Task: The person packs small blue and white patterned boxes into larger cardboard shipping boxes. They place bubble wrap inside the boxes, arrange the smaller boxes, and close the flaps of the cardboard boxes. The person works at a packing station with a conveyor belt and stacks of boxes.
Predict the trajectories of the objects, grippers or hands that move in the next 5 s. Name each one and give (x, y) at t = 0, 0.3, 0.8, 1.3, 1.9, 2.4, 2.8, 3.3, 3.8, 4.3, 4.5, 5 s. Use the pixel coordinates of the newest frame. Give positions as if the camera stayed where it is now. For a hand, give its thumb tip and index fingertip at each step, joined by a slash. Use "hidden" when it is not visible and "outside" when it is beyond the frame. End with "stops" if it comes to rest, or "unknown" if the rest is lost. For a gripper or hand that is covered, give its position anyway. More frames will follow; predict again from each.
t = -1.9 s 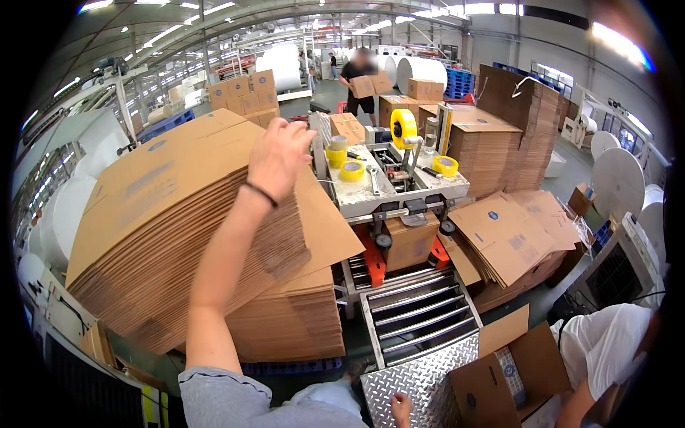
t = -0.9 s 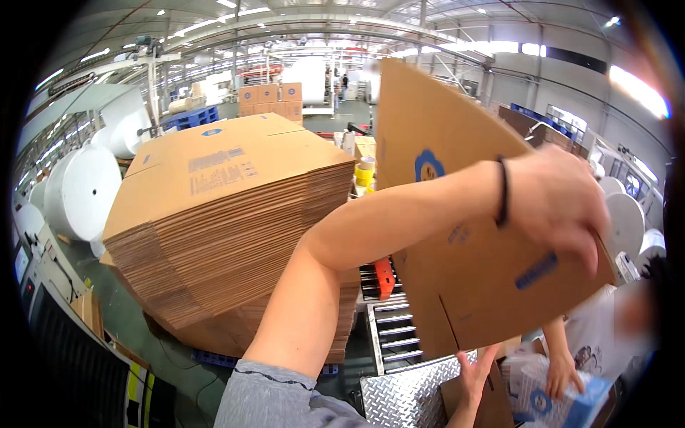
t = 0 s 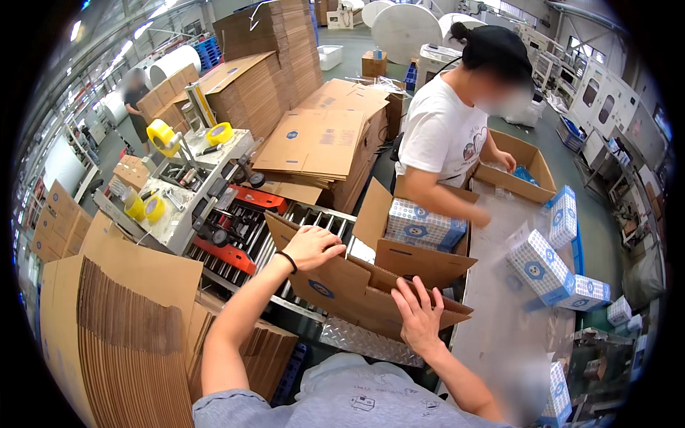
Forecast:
brown cardboard shipping box: (359, 284) (376, 288) (411, 319) (374, 313) (419, 321) (418, 329) (459, 341) stops
blue and white patterned pack: (583, 292) (583, 292) (583, 292) (583, 292) (583, 292) (583, 292) (577, 282) (592, 318) (487, 328) (426, 352) (408, 356) hidden
blue and white patterned pack: (619, 310) (619, 310) (619, 310) (619, 310) (619, 310) (619, 310) (619, 310) (610, 279) (606, 291) (454, 309) (424, 320) (408, 345)
left hand: (339, 251)/(337, 246) (302, 247)/(302, 243) (405, 335)/(400, 333) (366, 303)/(376, 278) (346, 293)/(351, 289) (325, 290)/(325, 277) (471, 307)/(483, 285) (508, 337)/(531, 334) (453, 318)/(463, 288) (359, 357)/(364, 344) (372, 364)/(372, 347) (398, 344)/(401, 334)
right hand: (409, 309)/(398, 293) (449, 316)/(455, 321) (441, 315)/(449, 292) (487, 304)/(473, 296) (336, 330)/(352, 315) (471, 354)/(469, 353) (531, 289)/(532, 270) (551, 291)/(560, 265) (530, 318)/(554, 285) (430, 332)/(454, 280) (401, 324)/(394, 305) (495, 287)/(489, 274)

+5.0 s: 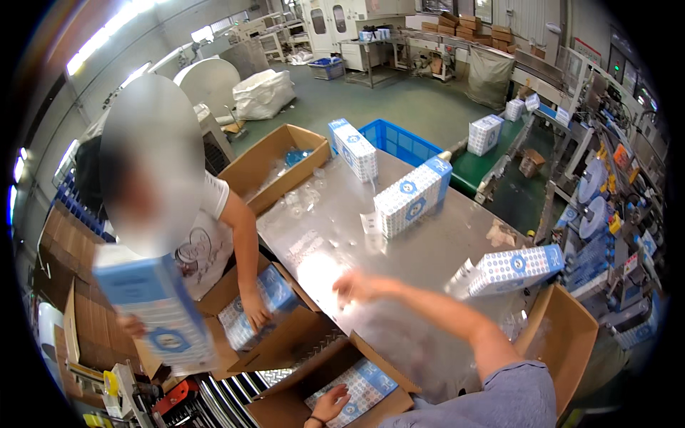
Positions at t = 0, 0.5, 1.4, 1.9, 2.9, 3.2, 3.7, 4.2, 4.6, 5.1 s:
blue and white patterned pack: (353, 394) (338, 411) (338, 411) (338, 411) hidden hidden hidden hidden hidden hidden
blue and white patterned pack: (412, 198) (417, 219) (323, 365) (358, 419) (351, 390) stops
blue and white patterned pack: (485, 135) (485, 135) (382, 248) (356, 314) (366, 415) stops
blue and white patterned pack: (515, 109) (515, 109) (515, 109) (515, 109) (515, 109) (515, 109) (515, 109) (515, 109) (515, 109) (360, 233)
small clear plastic piece: hidden hidden hidden hidden hidden hidden (464, 352) (389, 348) (339, 379) hidden
small clear plastic piece: hidden hidden hidden hidden hidden hidden hidden (515, 329) (375, 373) hidden
left hand: (350, 398)/(345, 387) (372, 342)/(358, 314) (292, 391)/(276, 368) (373, 406)/(368, 393) (341, 390)/(338, 390) (471, 365)/(477, 355) (460, 357)/(462, 350) (385, 348)/(389, 346) (338, 381)/(339, 371) (339, 396)/(338, 387)
right hand: (349, 295)/(332, 292) (393, 255)/(378, 231) (384, 268)/(362, 233) (411, 322)/(384, 304) (429, 342)/(425, 336) (493, 365)/(490, 359) (483, 362)/(483, 360) (509, 326)/(509, 324) (387, 373)/(381, 366) (368, 250)/(346, 226)

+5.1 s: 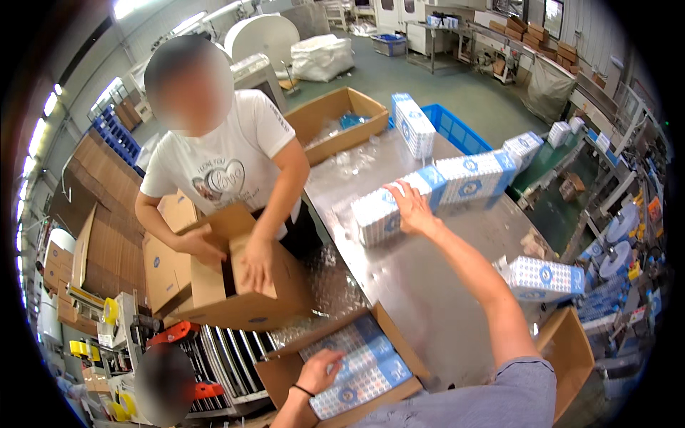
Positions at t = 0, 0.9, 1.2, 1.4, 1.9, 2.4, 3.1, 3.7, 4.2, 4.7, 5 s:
brown cardboard shipping box: (342, 369) (342, 369) (342, 369) (342, 369) (342, 369) (334, 374) (322, 370) (291, 376) (193, 358) (152, 353) (147, 353)
blue and white patterned pack: (398, 203) (417, 245) (348, 334) (330, 371) (312, 373) (299, 381) (299, 381) hidden hidden hidden hidden
blue and white patterned pack: (473, 177) (438, 217) (446, 228) (424, 247) (323, 339) (320, 345) hidden hidden hidden hidden hidden
left hand: (341, 363)/(343, 353) (382, 298)/(384, 255) (332, 371)/(318, 345) (346, 372)/(346, 351) (310, 388)/(311, 370) (369, 383)/(367, 358) (337, 410)/(327, 387) (276, 364)/(273, 349) (207, 341)/(198, 329) (177, 345)/(167, 337) (189, 331)/(187, 325)
right hand: (405, 220)/(390, 192) (429, 235)/(417, 196) (460, 233)/(468, 198) (461, 279)/(458, 247) (335, 345)/(315, 336) (379, 345)/(361, 336) (372, 350)/(361, 346) (367, 351)/(372, 338) (258, 339)/(268, 330) (202, 328)/(205, 316) (197, 351)/(193, 335)

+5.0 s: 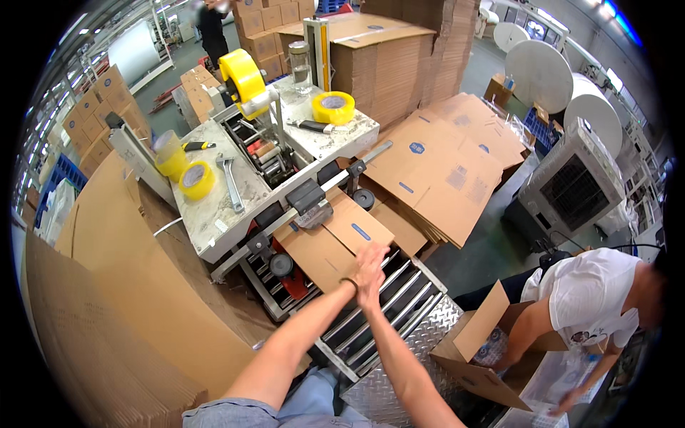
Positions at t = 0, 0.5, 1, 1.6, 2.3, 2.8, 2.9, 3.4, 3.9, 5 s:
brown cardboard shipping box: (334, 238) (296, 273) (296, 273) hidden hidden hidden hidden hidden hidden hidden
left hand: (379, 262)/(381, 250) (352, 383)/(353, 378) unknown
right hand: (356, 279)/(374, 264) (387, 412)/(388, 407) (382, 414)/(384, 405) outside/(449, 417) outside outside outside outside outside outside

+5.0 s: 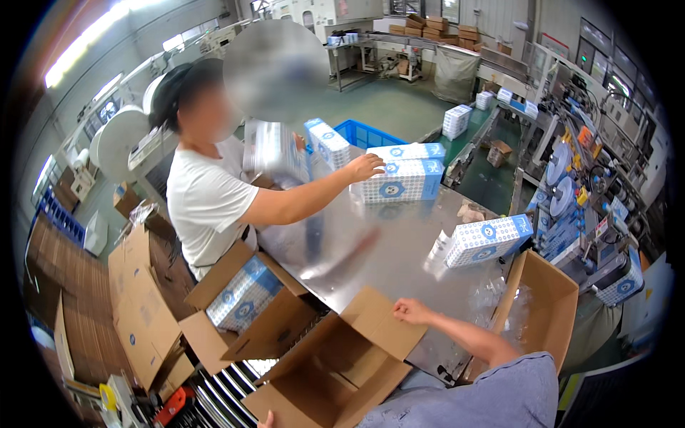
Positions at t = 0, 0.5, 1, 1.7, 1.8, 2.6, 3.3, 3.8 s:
brown cardboard shipping box: (337, 369) (348, 356) (331, 368) stops
blue and white patterned pack: (409, 153) (409, 153) (395, 171) (382, 265) (370, 251) (369, 381) hidden hidden
blue and white patterned pack: (457, 121) (457, 121) (457, 121) (393, 171) (387, 182) (299, 293) (349, 375) (334, 368)
blue and white patterned pack: (484, 101) (484, 101) (484, 101) (484, 101) (484, 101) (484, 101) (484, 101) (389, 180)
left hand: (270, 409)/(267, 404) (292, 363)/(281, 353) (320, 352)/(319, 349) (378, 283)/(389, 246) (362, 279)/(376, 240) (355, 399)/(347, 387) (357, 382)/(347, 374) (348, 377)/(345, 362)
right hand: (395, 315)/(396, 314) (410, 230)/(411, 225) (409, 184)/(419, 146) (397, 177)/(379, 157) (385, 198)/(367, 176) (353, 329)/(321, 301) (343, 357)/(333, 359) (385, 182)/(369, 166)

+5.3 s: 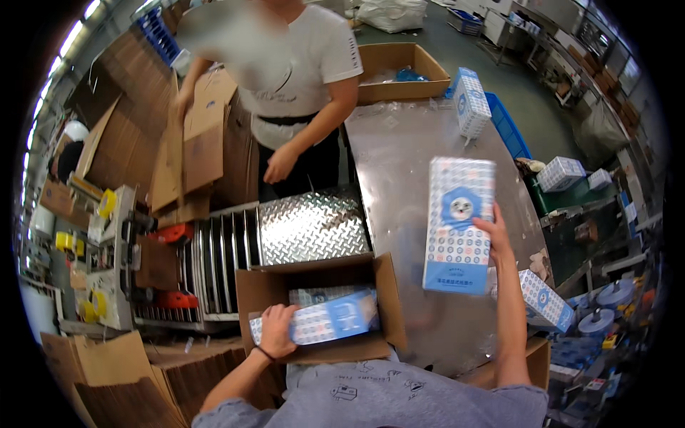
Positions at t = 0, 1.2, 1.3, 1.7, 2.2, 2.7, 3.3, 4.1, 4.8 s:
blue and white patterned pack: (319, 319) (333, 303) (340, 309) stops
blue and white patterned pack: (460, 225) (345, 337) stops
blue and white patterned pack: (561, 174) (561, 174) (561, 174) (561, 174) (561, 174) (561, 174) (561, 174) (561, 174) (428, 220)
blue and white patterned pack: (598, 179) (598, 179) (598, 179) (598, 179) (598, 179) (598, 179) (598, 179) (598, 179) (511, 172)
small clear plastic piece: hidden hidden hidden hidden (475, 339) (466, 279) (316, 292) (328, 289) hidden
small clear plastic piece: hidden hidden hidden hidden hidden hidden (502, 340) (346, 298) hidden
left hand: (306, 332)/(302, 310) (331, 302)/(329, 297) (367, 310)/(368, 313) (464, 346)/(490, 339) (467, 334)/(471, 334) (464, 272)/(464, 278) (313, 286)/(315, 281) (325, 282)/(325, 282) (416, 241)/(434, 209)
right hand: (469, 225)/(482, 198) (414, 299)/(409, 290) (481, 328)/(482, 321) (480, 349)/(490, 336) (480, 348)/(487, 337) (509, 346)/(514, 343) (502, 348)/(514, 344) (346, 294)/(352, 284) (480, 179)/(474, 151)

